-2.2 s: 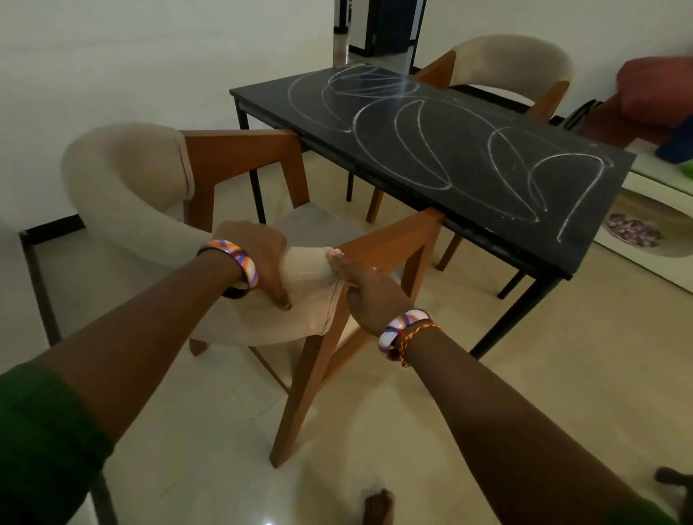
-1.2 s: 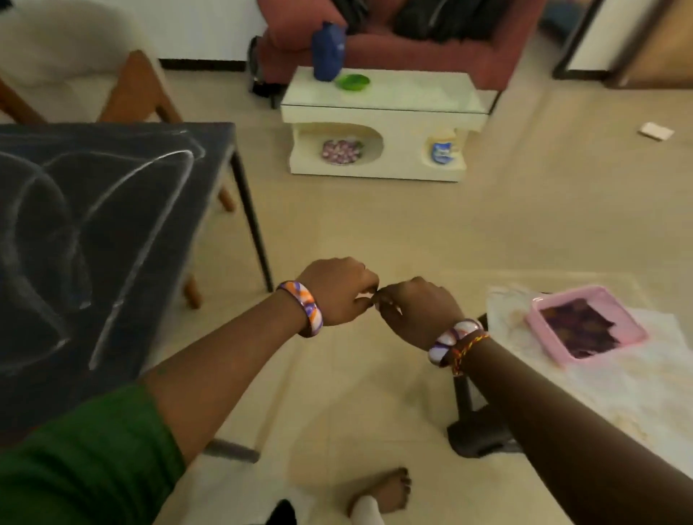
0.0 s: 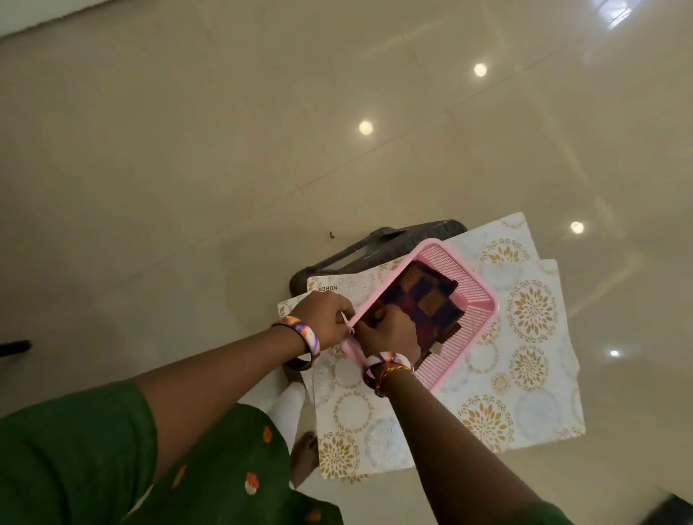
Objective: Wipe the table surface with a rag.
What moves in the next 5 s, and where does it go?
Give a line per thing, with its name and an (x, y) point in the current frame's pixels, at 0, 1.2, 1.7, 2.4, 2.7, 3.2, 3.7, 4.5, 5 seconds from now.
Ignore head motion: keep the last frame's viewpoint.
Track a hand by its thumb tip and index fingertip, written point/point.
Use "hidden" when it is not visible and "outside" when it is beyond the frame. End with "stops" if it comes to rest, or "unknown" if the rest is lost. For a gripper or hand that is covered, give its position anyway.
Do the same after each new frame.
left hand: (346, 325)/(351, 313) outside outside unknown
right hand: (359, 315)/(373, 317) outside unknown

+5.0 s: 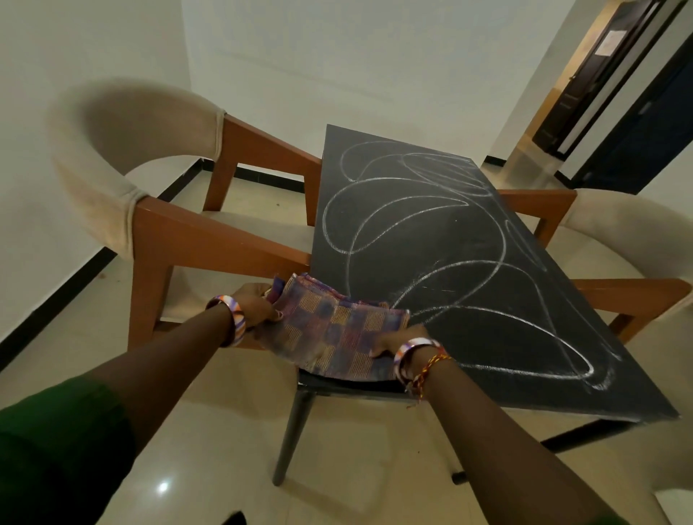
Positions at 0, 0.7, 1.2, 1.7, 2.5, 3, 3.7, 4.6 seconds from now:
purple and orange checkered rag: (334, 330) (336, 298) (377, 356) (451, 331) (461, 380) (458, 383) (440, 375) (441, 366)
left hand: (280, 314)/(284, 305) (321, 287)/(331, 286) (294, 296)/(286, 318) (304, 291)/(303, 315) (304, 290)/(316, 321) (305, 289)/(312, 318) (306, 290)/(314, 319) (304, 289)/(298, 318)
right hand: (376, 349)/(380, 342) (349, 297)/(360, 297) (381, 346)/(420, 320) (449, 308)/(446, 298) (432, 341)/(460, 326) (439, 344)/(456, 326) (402, 338)/(423, 317) (408, 336)/(421, 309)

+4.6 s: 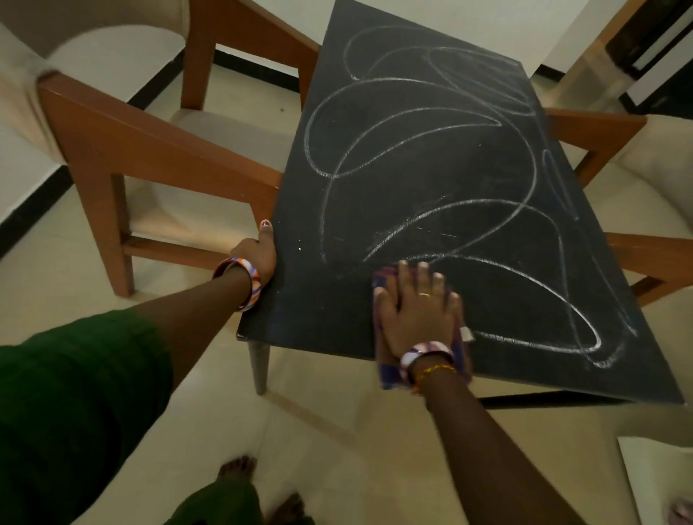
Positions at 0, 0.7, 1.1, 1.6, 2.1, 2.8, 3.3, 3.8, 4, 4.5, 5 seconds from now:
purple and orange checkered rag: (418, 327) (462, 334) (385, 333) (353, 341) (353, 327) (423, 301) (369, 302) (358, 322) (415, 269) (397, 256) (398, 253)
right hand: (385, 289)/(407, 257) (431, 291)/(459, 272) (360, 298)/(378, 261) (304, 306)/(318, 263) (311, 293)/(328, 255) (386, 267)/(404, 239) (340, 266)/(356, 234) (305, 290)/(317, 251) (379, 236)/(400, 214) (364, 229)/(373, 210) (372, 219)/(385, 203)

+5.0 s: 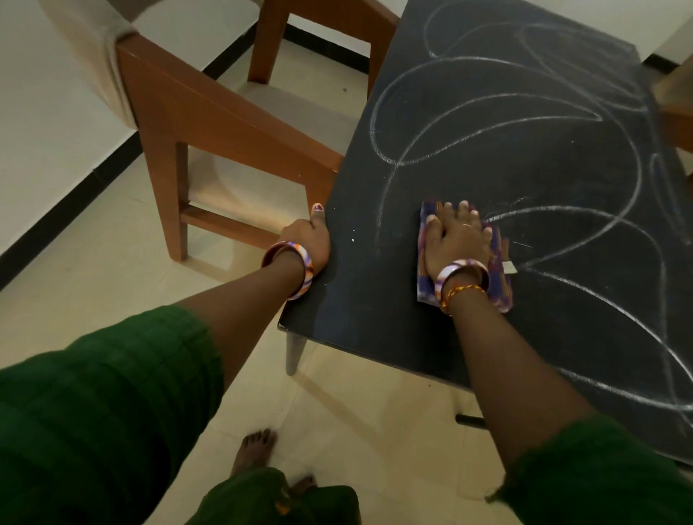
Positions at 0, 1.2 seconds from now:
purple and orange checkered rag: (461, 258) (423, 297)
left hand: (319, 202)/(320, 240) (316, 202)/(305, 232)
right hand: (437, 217)/(453, 200) (384, 268)/(395, 228)

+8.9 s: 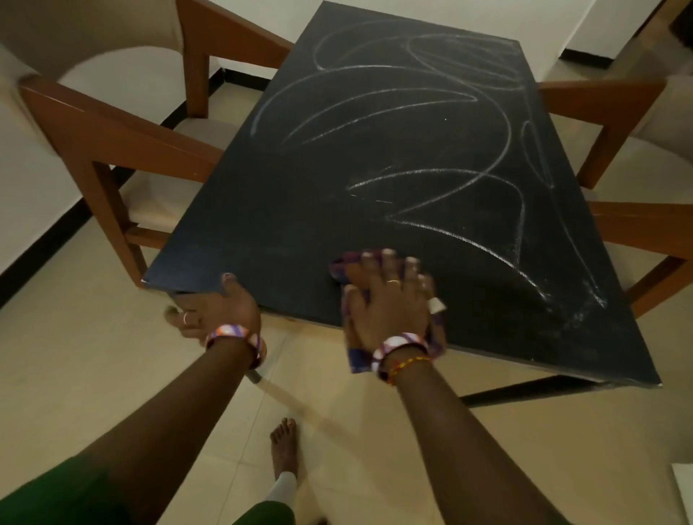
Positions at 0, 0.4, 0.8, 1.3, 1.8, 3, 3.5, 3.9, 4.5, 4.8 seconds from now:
purple and orange checkered rag: hidden (500, 283) (380, 242) (358, 235) (364, 247) (416, 220) (409, 230) (349, 236) (402, 246) (432, 180)

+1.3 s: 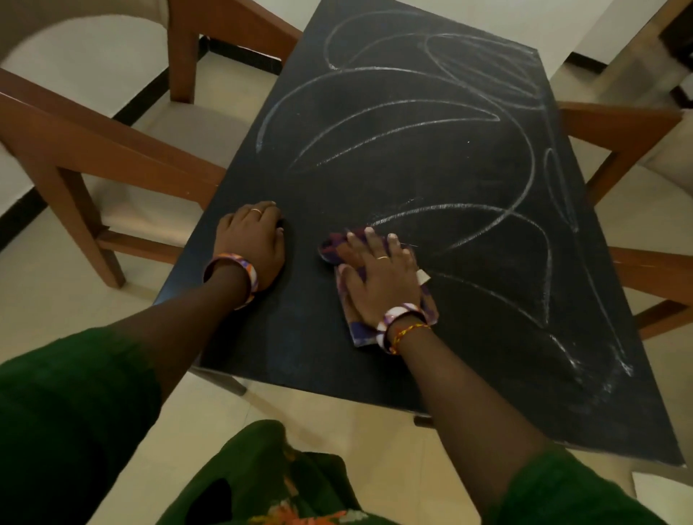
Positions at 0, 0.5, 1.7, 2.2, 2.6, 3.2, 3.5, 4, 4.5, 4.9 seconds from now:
purple and orange checkered rag: (379, 287) (388, 303) (443, 271) (437, 284) (371, 291) (430, 306) (457, 217) (453, 207) (438, 193) (461, 209)
left hand: (278, 227)/(276, 213) (279, 227)/(276, 212) (276, 227)/(279, 203) (278, 227)/(279, 205) (277, 231)/(278, 208) (300, 236)/(305, 229) (350, 205)/(353, 203) (356, 189)/(357, 189) (344, 183)/(341, 183) (344, 181)/(345, 182)
right hand: (346, 264)/(350, 233) (353, 280)/(356, 245) (416, 238)/(414, 218) (406, 259)/(407, 237) (336, 267)/(339, 233) (395, 283)/(399, 249) (427, 198)/(438, 179) (425, 186)/(433, 165) (403, 184)/(406, 162) (428, 192)/(430, 169)

